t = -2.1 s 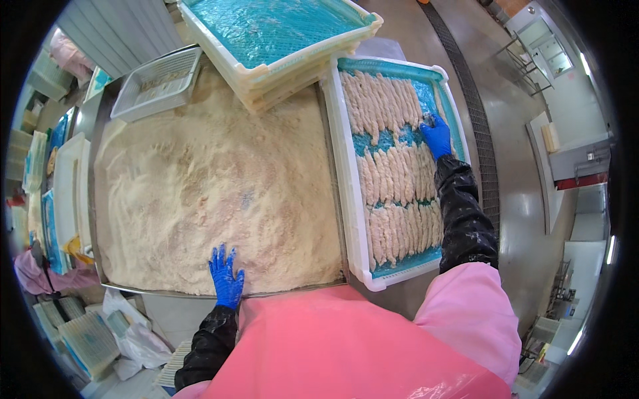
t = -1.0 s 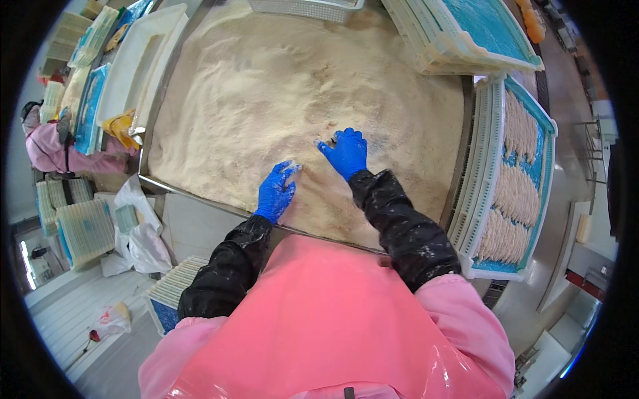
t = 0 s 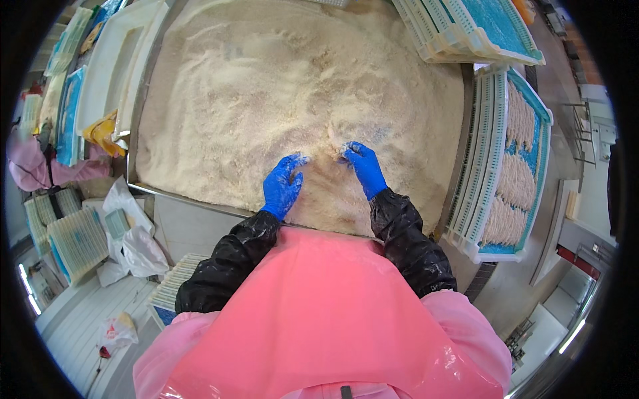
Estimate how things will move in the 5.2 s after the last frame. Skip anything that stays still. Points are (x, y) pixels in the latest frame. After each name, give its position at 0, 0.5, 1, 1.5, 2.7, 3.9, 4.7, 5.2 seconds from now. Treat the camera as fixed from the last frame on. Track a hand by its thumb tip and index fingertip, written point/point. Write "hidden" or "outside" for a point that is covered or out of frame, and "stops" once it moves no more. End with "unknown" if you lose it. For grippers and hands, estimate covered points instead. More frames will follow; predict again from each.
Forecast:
breaded meat strip: (332, 138) (339, 145) (343, 150) (338, 156) (280, 157) (334, 165) (447, 179) (549, 180)
left hand: (300, 175)/(304, 161) (335, 154)/(325, 131) (296, 144)/(288, 128) (325, 141)/(342, 133) (269, 144)/(277, 131) (331, 151)/(331, 126) (432, 168)/(427, 140) (511, 195)/(512, 165)
right hand: (345, 149)/(342, 151) (353, 153)/(359, 149) (348, 175)/(354, 167) (335, 162)/(336, 141) (360, 160)/(357, 148) (347, 159)/(347, 133) (450, 183)/(454, 145) (551, 169)/(545, 147)

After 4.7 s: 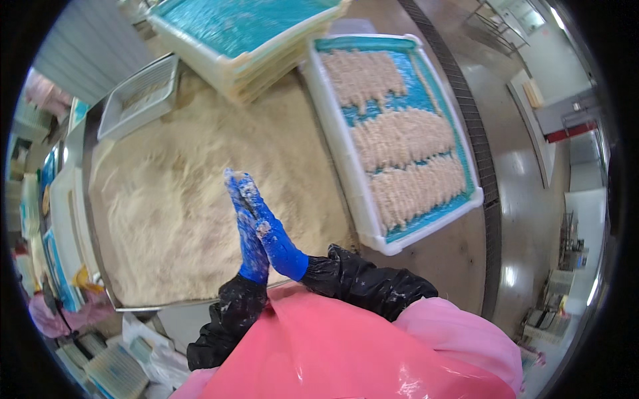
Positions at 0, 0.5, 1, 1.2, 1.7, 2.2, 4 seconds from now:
breaded meat strip: (254, 214) (409, 112) (401, 73) (396, 71) stops
left hand: (253, 209)/(248, 185) (365, 170)/(350, 138) (256, 223)/(239, 209) (240, 233)/(208, 222) (237, 201)/(224, 181) (167, 236)/(173, 229) (176, 266)/(184, 245)
right hand: (254, 217)/(248, 181) (425, 95)/(402, 79) (404, 52)/(392, 52) (395, 49)/(383, 49) (240, 147)/(231, 148) (220, 220)/(216, 206) (196, 275)/(173, 269)

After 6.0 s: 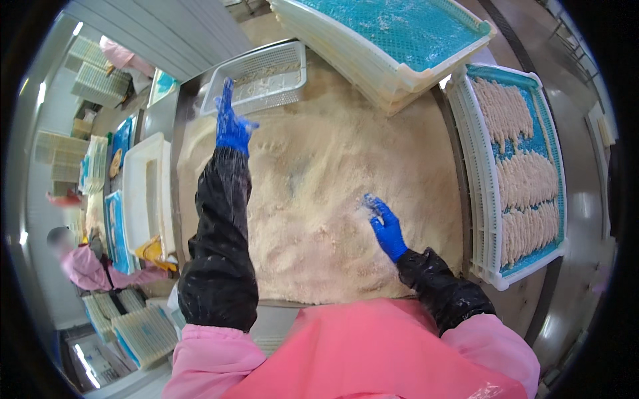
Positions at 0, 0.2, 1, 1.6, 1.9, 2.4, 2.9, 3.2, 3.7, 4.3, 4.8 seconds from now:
white perforated plastic basket: (256, 79) (256, 79) (256, 79) (256, 79) (256, 79) (238, 86) (292, 159) (320, 160) (267, 144) (289, 133) (328, 133)
left hand: (254, 115)/(235, 87) (254, 168)/(249, 151) (284, 240)/(275, 219) (225, 139)/(224, 135) (224, 106)/(228, 108) (199, 131)/(203, 129) (236, 210)/(236, 203) (249, 193)/(238, 180) (225, 197)/(223, 186) (236, 174)/(235, 166) (276, 160)/(272, 151)
right hand: (374, 214)/(372, 197) (402, 164)/(404, 147) (336, 159)/(329, 144) (418, 147)/(415, 130) (391, 145)/(387, 129) (354, 135)/(350, 115) (354, 217)/(358, 194) (378, 210)/(382, 191) (389, 200)/(386, 187) (373, 203)/(383, 175) (388, 171)/(391, 159)

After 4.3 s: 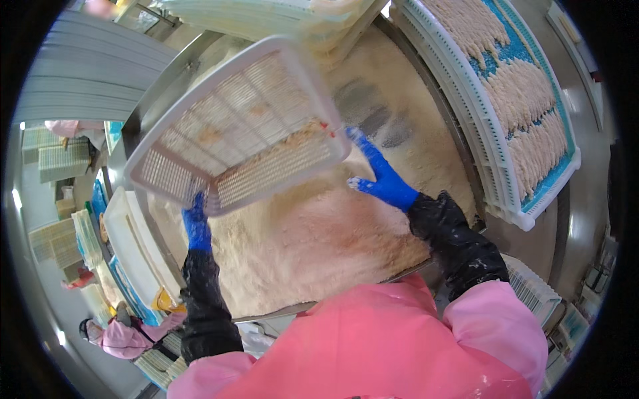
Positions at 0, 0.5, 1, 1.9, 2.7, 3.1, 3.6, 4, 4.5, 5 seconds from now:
white perforated plastic basket: (238, 130) (277, 112) (336, 172) (336, 172) (334, 179) (339, 182) (334, 178) (333, 171) (303, 160) (303, 160)
left hand: (201, 195)/(198, 187) (236, 162)/(229, 155) (273, 240)/(266, 226) (258, 177)/(244, 167) (288, 241)/(290, 240) (293, 240)/(295, 235) (298, 238)/(300, 232) (301, 233)/(302, 228) (272, 223)/(273, 214) (328, 219)/(325, 203)
right hand: (350, 175)/(351, 138) (358, 129)/(358, 114) (430, 182)/(431, 162) (406, 143)/(411, 127) (439, 151)/(431, 133) (451, 205)/(458, 187) (415, 194)/(408, 181) (368, 216)/(363, 202) (440, 156)/(435, 145) (362, 195)/(343, 195)

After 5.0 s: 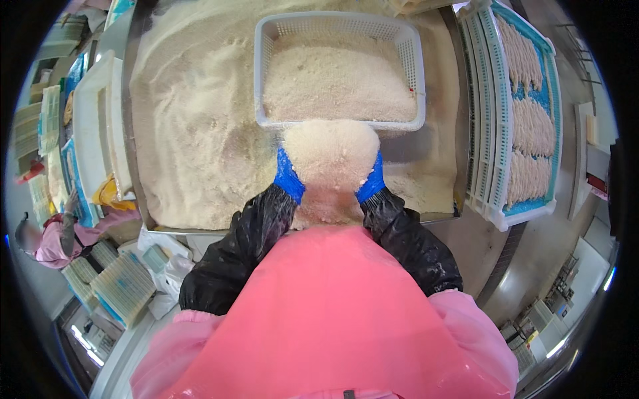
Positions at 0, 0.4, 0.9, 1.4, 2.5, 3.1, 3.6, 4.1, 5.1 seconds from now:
white perforated plastic basket: (339, 72) (339, 72) (339, 72) (339, 72) (348, 77) (340, 74) (347, 78) (344, 89) (334, 80)
left hand: (331, 141)/(332, 126) (272, 131)/(274, 114) (289, 125)/(295, 116) (288, 100)/(285, 75) (244, 87)/(250, 79) (231, 95)/(241, 87) (241, 103)/(245, 91) (234, 110)/(240, 99) (229, 104)/(237, 95)
right hand: (366, 135)/(347, 129) (405, 128)/(394, 115) (342, 131)/(336, 124) (373, 117)/(362, 100) (431, 94)/(424, 94) (428, 105)/(424, 100) (437, 109)/(428, 107) (436, 118)/(427, 114) (429, 112)/(423, 106)

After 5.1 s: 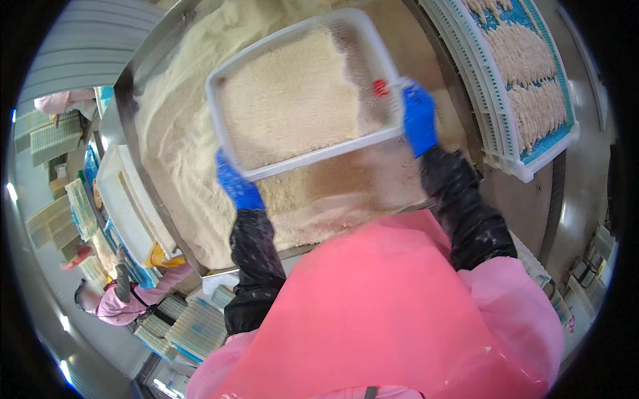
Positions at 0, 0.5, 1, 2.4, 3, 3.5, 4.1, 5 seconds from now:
white perforated plastic basket: (305, 97) (331, 96) (300, 98) (306, 97) (335, 101) (332, 90) (305, 92) (347, 95)
left hand: (226, 155)/(231, 143) (245, 155)/(248, 143) (222, 153)/(231, 142) (232, 157)/(238, 148) (257, 160)/(258, 150) (250, 152)/(254, 148) (221, 145)/(230, 141) (265, 166)/(260, 156)
right hand: (407, 87)/(400, 83) (426, 86)/(415, 86) (400, 98)/(394, 96) (416, 100)/(408, 100) (439, 98)/(428, 95) (434, 89)/(426, 85) (402, 91)/(399, 86) (437, 96)/(431, 97)

